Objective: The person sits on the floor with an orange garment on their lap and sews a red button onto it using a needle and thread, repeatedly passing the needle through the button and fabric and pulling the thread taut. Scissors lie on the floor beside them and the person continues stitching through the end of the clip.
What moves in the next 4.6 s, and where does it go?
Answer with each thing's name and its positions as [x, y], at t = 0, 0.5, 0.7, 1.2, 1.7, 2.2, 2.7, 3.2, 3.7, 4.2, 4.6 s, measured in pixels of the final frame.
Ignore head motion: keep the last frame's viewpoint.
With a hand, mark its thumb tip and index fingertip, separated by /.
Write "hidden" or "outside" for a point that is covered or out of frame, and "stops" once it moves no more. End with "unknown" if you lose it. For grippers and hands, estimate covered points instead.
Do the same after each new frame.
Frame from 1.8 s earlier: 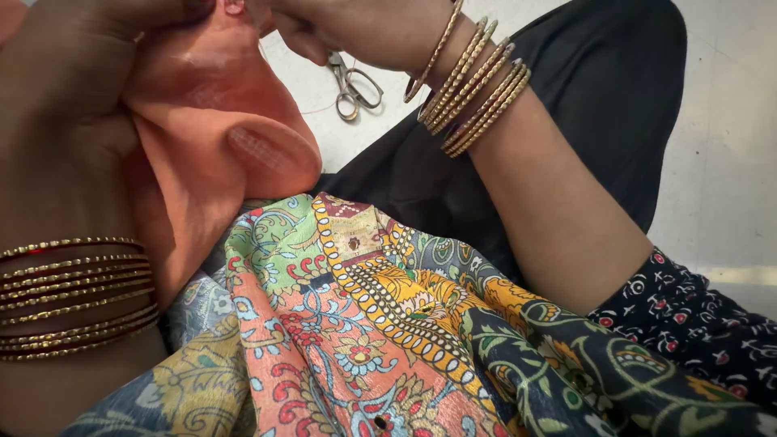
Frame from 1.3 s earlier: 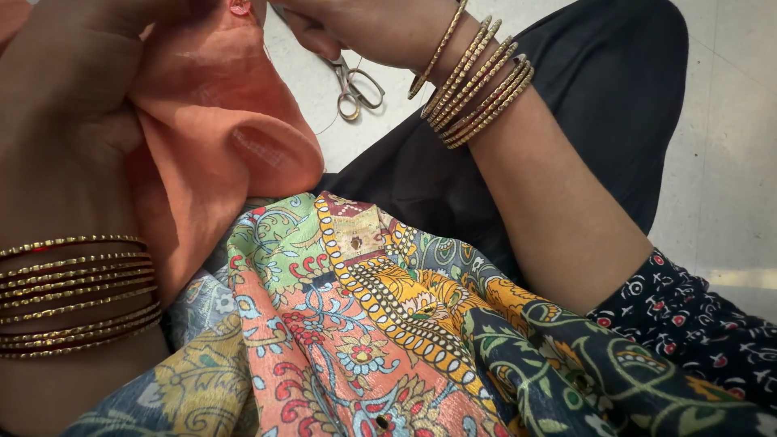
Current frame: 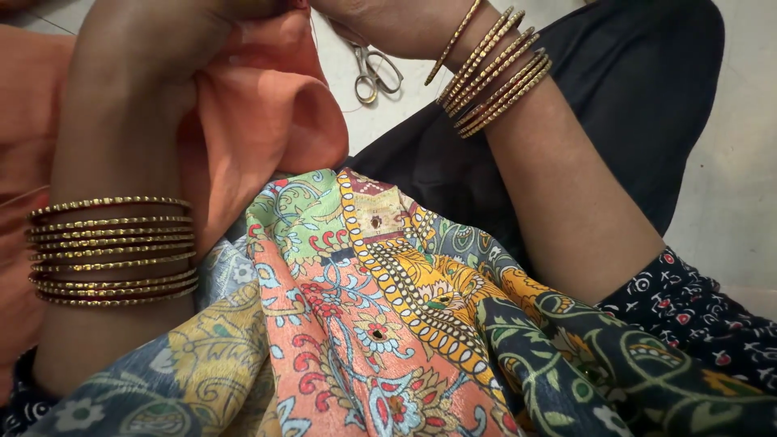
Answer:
orange garment: [249, 121] [259, 141] [257, 147] [262, 141] [261, 151] [266, 123] [300, 85] [345, 49] [369, 74] [377, 83] [417, 71]
red button: hidden [290, 25] [295, 34] hidden hidden hidden hidden hidden [387, 11] [390, 17] outside
left hand: outside [287, 27]/[283, 24] [288, 36]/[291, 37] [287, 27]/[293, 27] [290, 44]/[301, 46] [312, 11]/[329, 22] outside/[359, 7] outside/[390, 6] outside/[399, 30] [374, 2]/[396, 18] outside
right hand: outside/[332, 20] [306, 16]/[307, 27] [311, 26]/[292, 6] [310, 11]/[297, 15] [301, 54]/[296, 56] [320, 44]/[345, 49] outside/[334, 36] outside/[341, 30] outside/[344, 30] outside/[345, 13] outside

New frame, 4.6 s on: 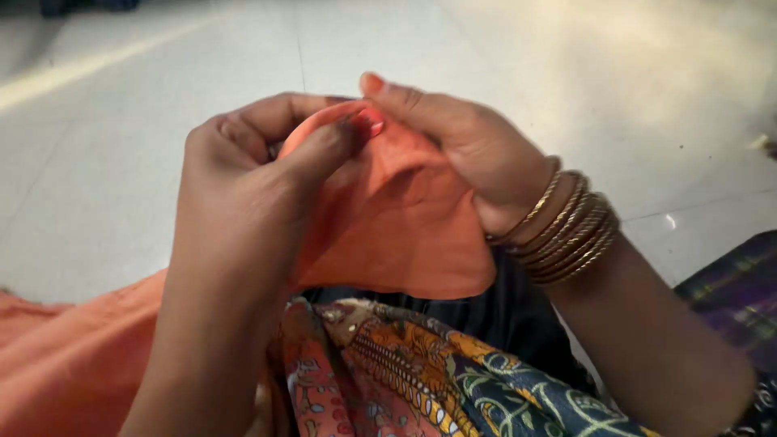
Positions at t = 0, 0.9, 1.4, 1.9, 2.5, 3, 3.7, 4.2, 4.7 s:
orange garment: [376, 218] [357, 223] [342, 224] [317, 222] [322, 220] [297, 228] [358, 227] [348, 227] [356, 216]
red button: [370, 123] [348, 150] [341, 155] [306, 148] [319, 145] [268, 149] [369, 154] [364, 171] [390, 161]
sewing needle with thread: hidden [338, 111] [354, 118] [363, 93] [354, 129] [405, 103] [347, 111] [339, 132] [375, 116]
left hand: [345, 139]/[357, 147] [336, 147]/[330, 140] [333, 153]/[336, 140] [295, 143]/[318, 141] [287, 137]/[317, 139] [243, 140]/[277, 146] [333, 168]/[346, 177] [324, 173]/[339, 190] [325, 183]/[342, 194]
right hand: [383, 85]/[329, 133] [361, 119]/[333, 134] [372, 98]/[359, 101] [377, 82]/[356, 91] [374, 131]/[356, 137] [436, 101]/[419, 134] [363, 88]/[351, 109] [347, 107]/[346, 129] [378, 83]/[375, 104]

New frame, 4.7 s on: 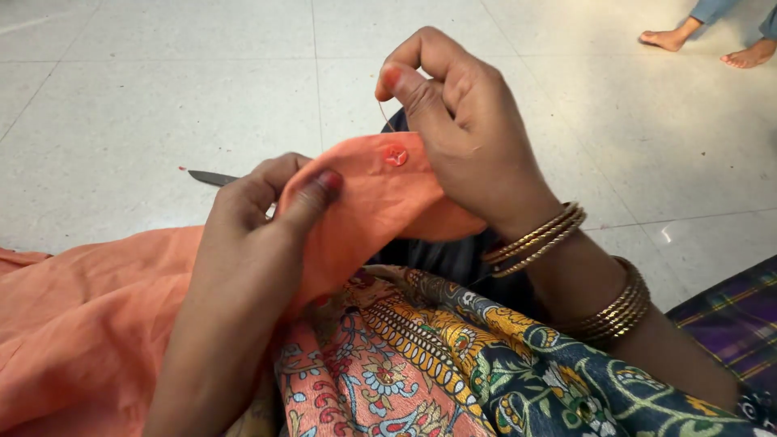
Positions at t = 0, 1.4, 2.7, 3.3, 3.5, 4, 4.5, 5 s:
orange garment: [358, 212] [361, 252] [222, 313] [278, 301] [319, 321] [338, 293] [433, 322] [364, 302]
red button: [395, 155] [362, 198] hidden hidden [382, 270] [379, 238] [375, 200] [370, 152]
left hand: [327, 177]/[344, 189] [325, 145]/[344, 161] [308, 174]/[319, 186] [375, 203]/[369, 214] [379, 224]/[367, 233] [336, 213]/[331, 200] [328, 206]/[347, 192] [318, 206]/[332, 162]
right hand: [386, 72]/[382, 94] [361, 109]/[346, 128] [361, 148]/[337, 154] [446, 114]/[424, 101] [402, 157]/[314, 150] [356, 225]/[318, 235] [426, 138]/[415, 175] [400, 103]/[430, 171]

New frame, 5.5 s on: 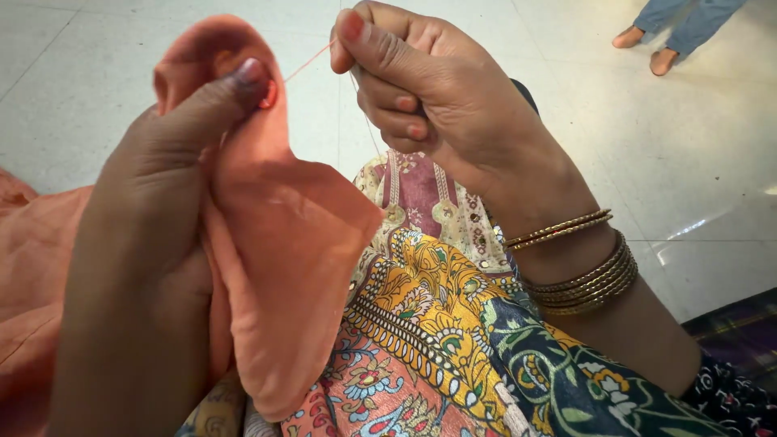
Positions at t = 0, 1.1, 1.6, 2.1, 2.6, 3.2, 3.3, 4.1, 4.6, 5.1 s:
orange garment: [279, 243] [256, 313] [296, 252] [292, 235] [289, 231] [283, 232] [283, 232] [281, 240] stops
red button: [266, 93] hidden [322, 131] [281, 74] [275, 73] [268, 68] [270, 68] [270, 86] [273, 89] [278, 99]
sewing needle with thread: [336, 44] [355, 108] [395, 95] [313, 80] hidden hidden hidden [307, 86] [312, 90] [307, 96]
left hand: [238, 73]/[236, 72] [242, 184]/[241, 135] [279, 126]/[263, 94] [256, 80]/[267, 77] [251, 78]/[260, 76] [240, 74]/[257, 74] [240, 74]/[260, 75] [248, 99]/[257, 79] [255, 104]/[265, 83] [256, 109]/[265, 97]
right hand: [348, 11]/[354, 78] [380, 96]/[367, 104] [396, 100]/[384, 105] [328, 87]/[311, 89] [319, 97]/[304, 87] [321, 100]/[307, 92] [321, 100]/[309, 92] [321, 90]/[314, 84] [325, 91]/[313, 79] [334, 93]/[318, 86]

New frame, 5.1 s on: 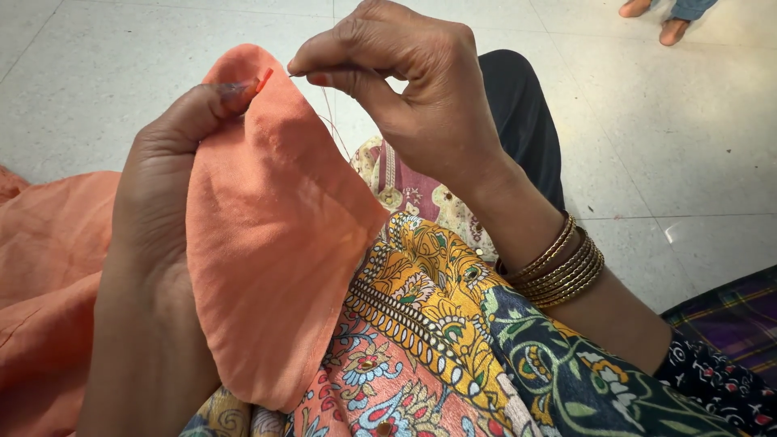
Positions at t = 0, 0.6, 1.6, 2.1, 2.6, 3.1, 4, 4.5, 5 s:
orange garment: [273, 237] [284, 236] [293, 236] [294, 227] [288, 222] [292, 221] [283, 213] [254, 209] [224, 183]
red button: [263, 80] [262, 85] [269, 87] [252, 75] [271, 52] [268, 61] [246, 51] [178, 35] [172, 47]
sewing needle with thread: [293, 75] [284, 74] [273, 87] [282, 72] [292, 55] [299, 52] [262, 62] [256, 62] [292, 256]
left hand: [239, 91]/[250, 78] [244, 97]/[261, 80] [257, 92]/[263, 61] [226, 75]/[217, 39] [237, 63]/[260, 71] [240, 74]/[257, 78] [218, 72]/[244, 69] [157, 74]/[177, 61] [146, 75]/[165, 61]
right hand: [323, 73]/[304, 64] [310, 78]/[293, 61] [308, 78]/[300, 70] [300, 56]/[278, 17] [290, 74]/[284, 43] [323, 33]/[318, 30] [274, 77]/[271, 73] [280, 84]/[279, 93] [314, 255]/[310, 259]

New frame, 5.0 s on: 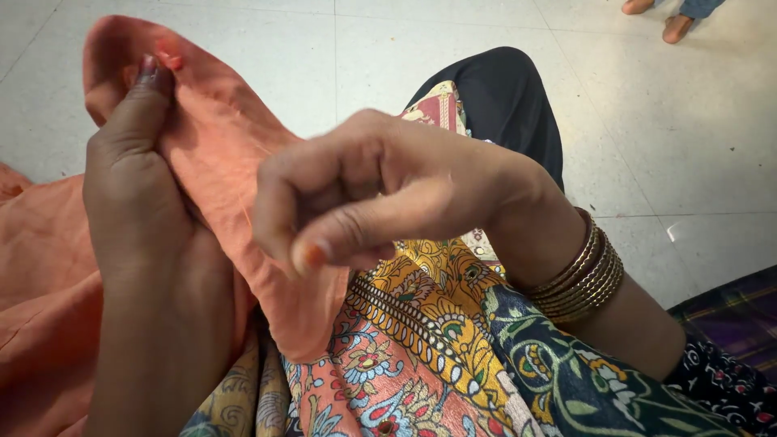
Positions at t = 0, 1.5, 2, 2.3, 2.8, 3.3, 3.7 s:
orange garment: [225, 188] [262, 209] [267, 212] [248, 212] [276, 220] [283, 221] [291, 228]
red button: [170, 56] [207, 49] [212, 37] [150, 38] [240, 42] [275, 70] [300, 90]
sewing needle with thread: [289, 261] [274, 65] [255, 76] [281, 46] [236, 110] [263, 59] [274, 44]
left hand: [146, 85]/[164, 70] [152, 68]/[192, 69] [177, 58]/[194, 53] [128, 70]/[140, 71] [202, 62]/[224, 58] [244, 68]/[242, 41] [278, 90]/[269, 55]
right hand: [310, 260]/[308, 262] [286, 86]/[276, 86] [277, 85]/[271, 90] [307, 46]/[289, 65] [253, 103]/[255, 89] [276, 57]/[282, 52] [291, 54]/[283, 55]

